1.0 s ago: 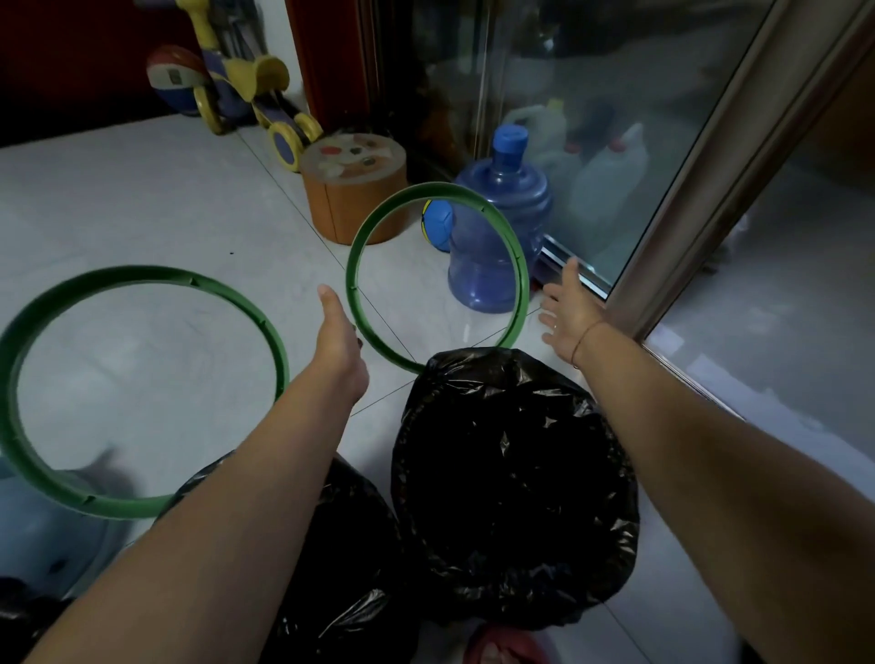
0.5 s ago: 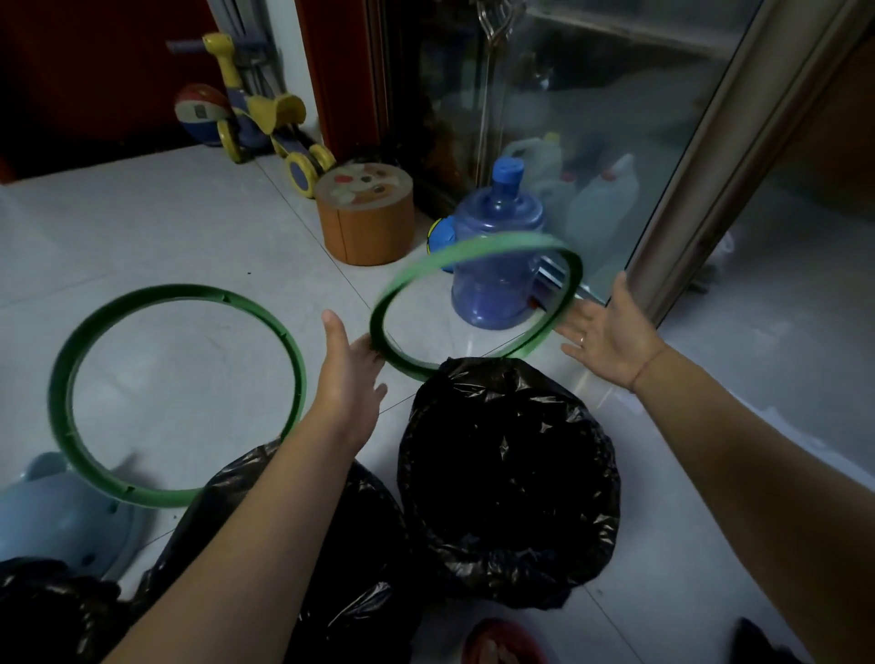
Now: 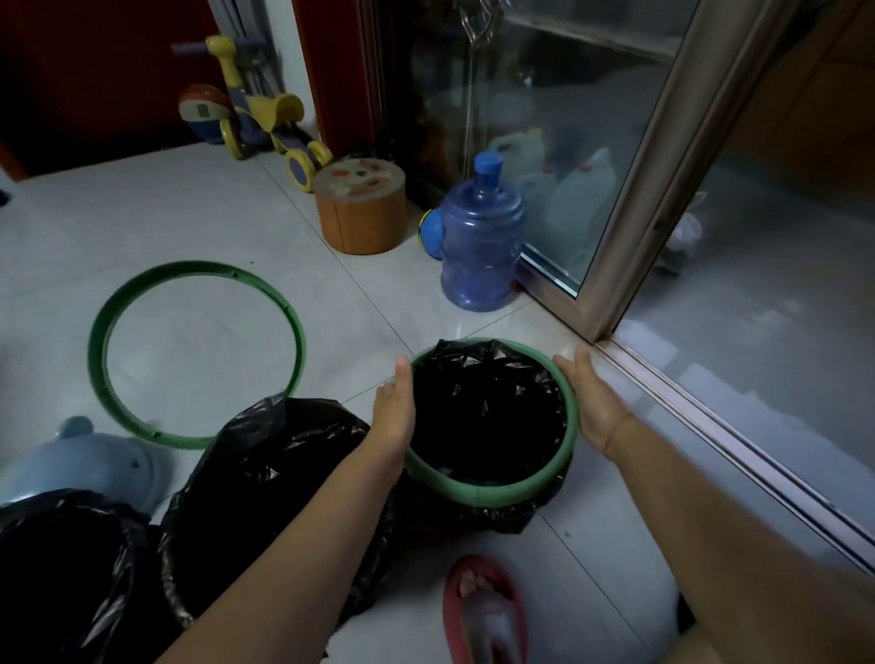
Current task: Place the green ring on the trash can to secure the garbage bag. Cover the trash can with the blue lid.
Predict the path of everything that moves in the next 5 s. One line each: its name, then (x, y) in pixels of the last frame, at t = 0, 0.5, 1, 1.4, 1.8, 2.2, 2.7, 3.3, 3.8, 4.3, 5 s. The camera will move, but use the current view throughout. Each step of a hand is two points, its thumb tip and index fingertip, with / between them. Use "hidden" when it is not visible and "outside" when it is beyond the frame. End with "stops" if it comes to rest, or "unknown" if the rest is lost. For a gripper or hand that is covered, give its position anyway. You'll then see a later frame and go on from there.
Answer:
green plastic ring: (197, 353) (197, 353) (197, 353) (197, 353) (211, 344) (303, 487) (325, 501) (385, 471) stops
blue domed lid with ears: (82, 472) (82, 472) (82, 472) (82, 472) (82, 472) (82, 472) (82, 472) (82, 472) (82, 472) (76, 487) outside
left hand: (402, 355)/(426, 380) (413, 366)/(389, 380) (100, 336)/(126, 345) (49, 370)/(109, 395) (6, 386)/(92, 388) (52, 493)/(160, 482) (154, 518)/(171, 515) outside outside outside outside
right hand: (577, 341)/(548, 360) (554, 356)/(548, 361) (383, 294)/(398, 292) (287, 293)/(294, 315) (323, 269)/(299, 304) (366, 358)/(355, 390) (330, 428)/(338, 416) (68, 383)/(105, 390) (6, 411)/(35, 406) (87, 427)/(84, 428) outside

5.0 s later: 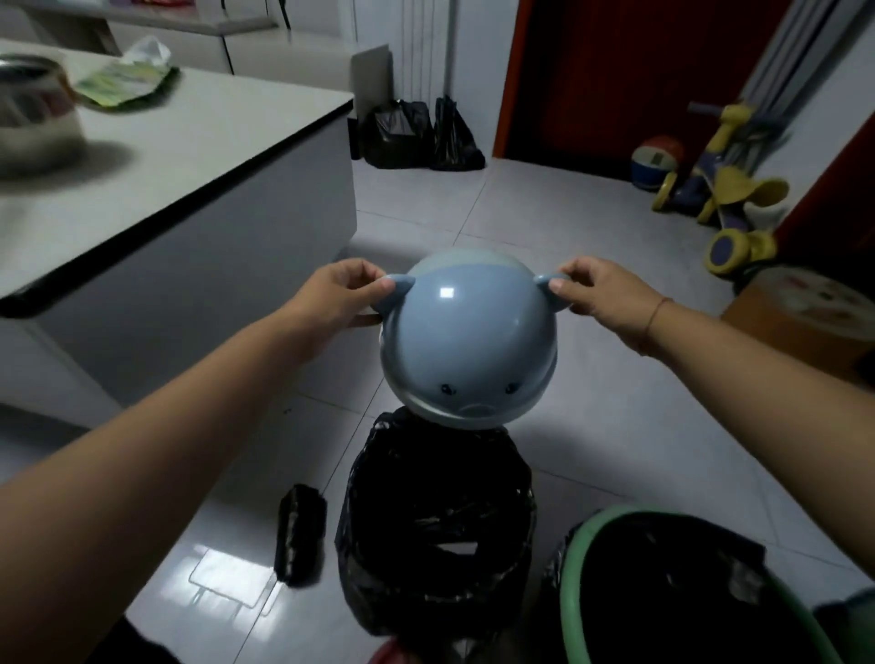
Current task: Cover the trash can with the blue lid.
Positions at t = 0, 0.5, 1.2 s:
blue domed lid with ears: (469, 338) (444, 494) (437, 499)
left hand: (392, 279)/(385, 286) (364, 422)/(357, 432) (366, 437)/(362, 447)
right hand: (548, 279)/(548, 281) (533, 437)/(537, 442) (515, 445)/(520, 450)

